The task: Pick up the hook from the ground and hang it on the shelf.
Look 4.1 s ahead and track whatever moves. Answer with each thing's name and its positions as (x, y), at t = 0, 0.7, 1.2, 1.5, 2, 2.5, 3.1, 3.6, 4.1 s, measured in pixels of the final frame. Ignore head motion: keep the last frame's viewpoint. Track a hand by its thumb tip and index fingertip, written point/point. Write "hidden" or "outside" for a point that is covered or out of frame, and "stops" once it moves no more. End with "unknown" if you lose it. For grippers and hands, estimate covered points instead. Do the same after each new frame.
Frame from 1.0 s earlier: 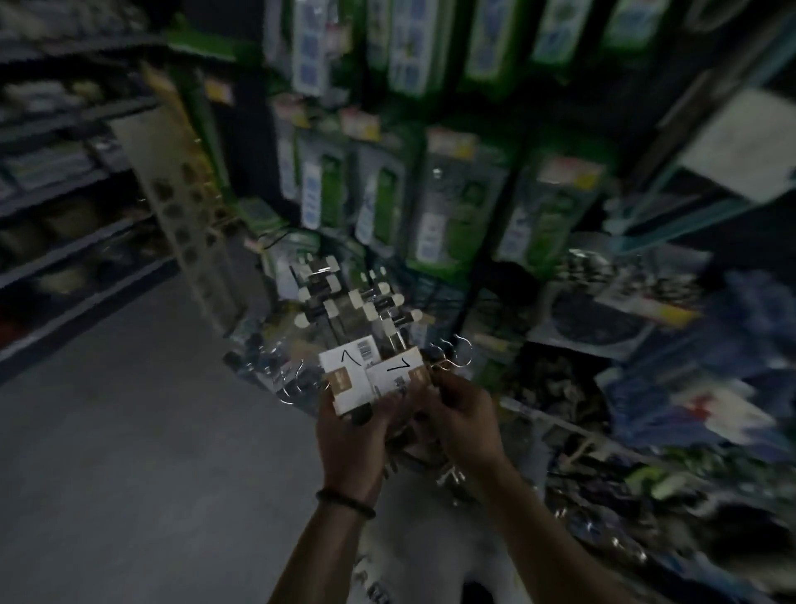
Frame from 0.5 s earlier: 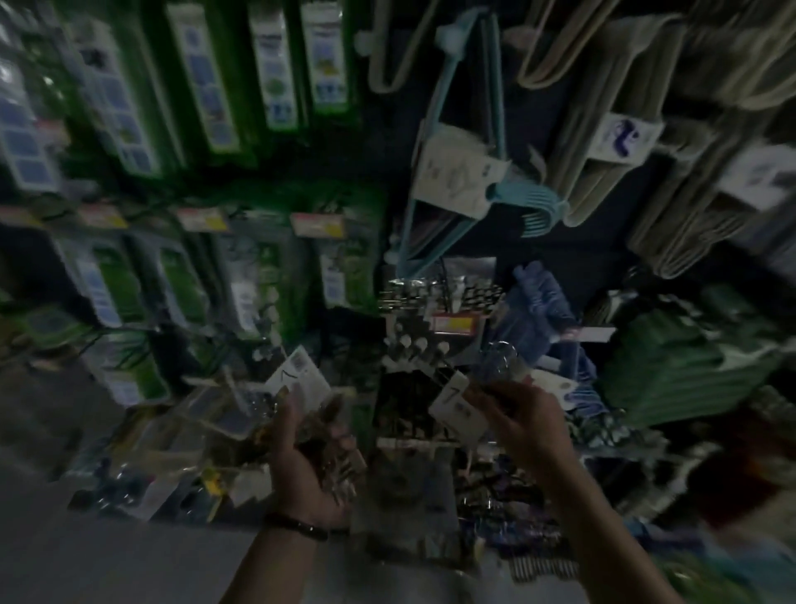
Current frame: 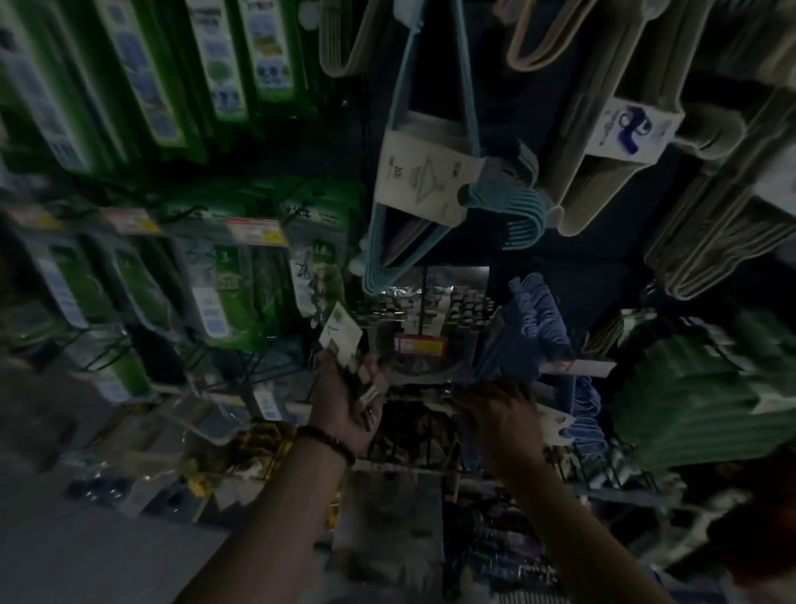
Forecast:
clip hanger bundle with white label: (450, 402) (442, 346) (432, 311) (434, 312) hidden hidden hidden hidden hidden
clip hanger bundle with white label: (342, 339) (365, 315) (363, 319) (361, 324) (382, 361) (395, 381) (412, 399) (464, 415) (437, 393)
left hand: (333, 348)/(374, 352) (356, 318)/(387, 311) (347, 327)/(380, 324) (348, 324)/(385, 334) (344, 381)/(387, 372) (386, 382)/(392, 375) (406, 416)/(410, 405) (369, 314)/(393, 333) (411, 362)/(413, 329)
right hand: (461, 414)/(455, 405) (440, 356)/(439, 349) (432, 323)/(448, 315) (470, 339)/(474, 344) (357, 396)/(386, 348) (417, 411)/(401, 395) (430, 389)/(441, 375) (475, 416)/(482, 401) (446, 397)/(440, 388)

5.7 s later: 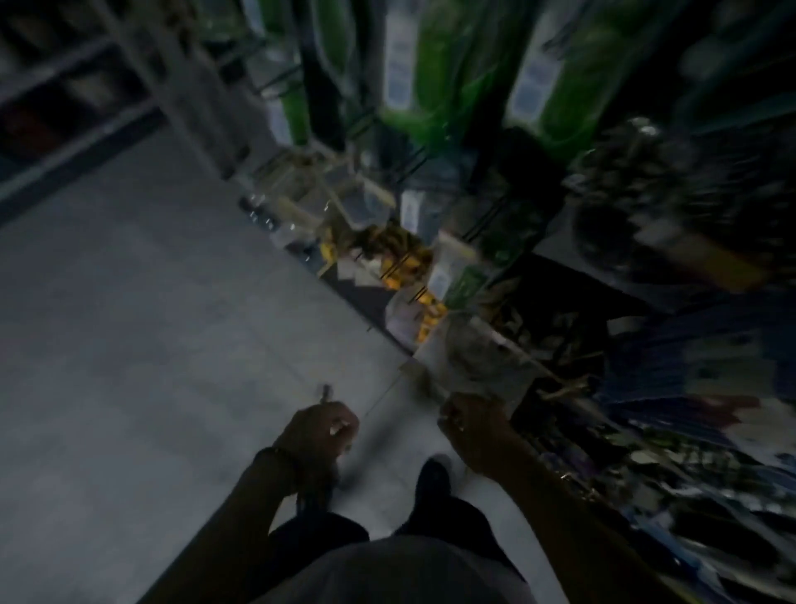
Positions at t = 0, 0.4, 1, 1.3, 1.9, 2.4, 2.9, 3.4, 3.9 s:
clip hanger bundle with white label: (326, 401) (326, 401) (334, 418) (333, 420) (329, 366) (399, 321) (585, 342) (666, 394) (662, 319)
right hand: (440, 423)/(446, 417) (349, 443)/(351, 447) (338, 452)/(348, 427) (340, 450)/(349, 446) (352, 409)/(348, 408) (441, 355)/(441, 358) (638, 364)/(637, 341) (689, 404)/(694, 380) (698, 331)/(680, 299)

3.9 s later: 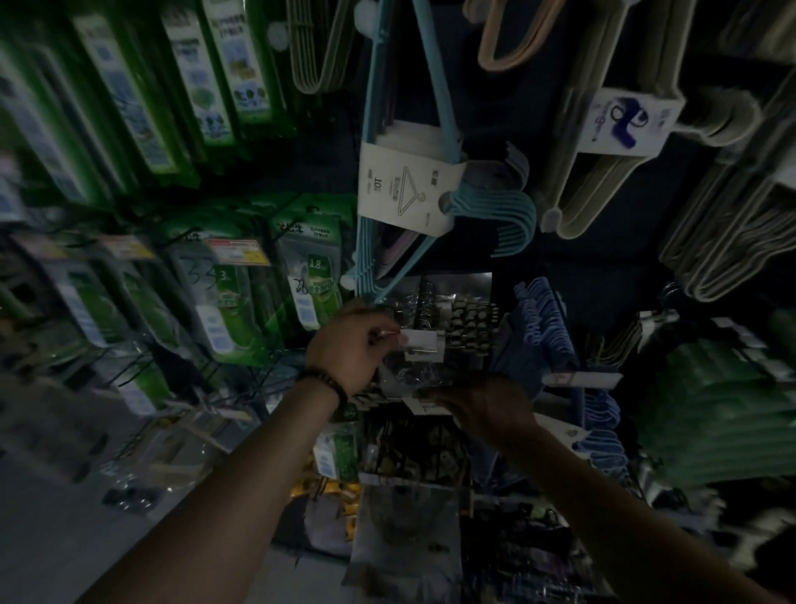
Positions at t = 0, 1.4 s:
clip hanger bundle with white label: (425, 402) (421, 348)
left hand: (403, 332)/(399, 331) (397, 390)/(397, 381)
right hand: (438, 400)/(423, 387) (446, 399)/(445, 367)

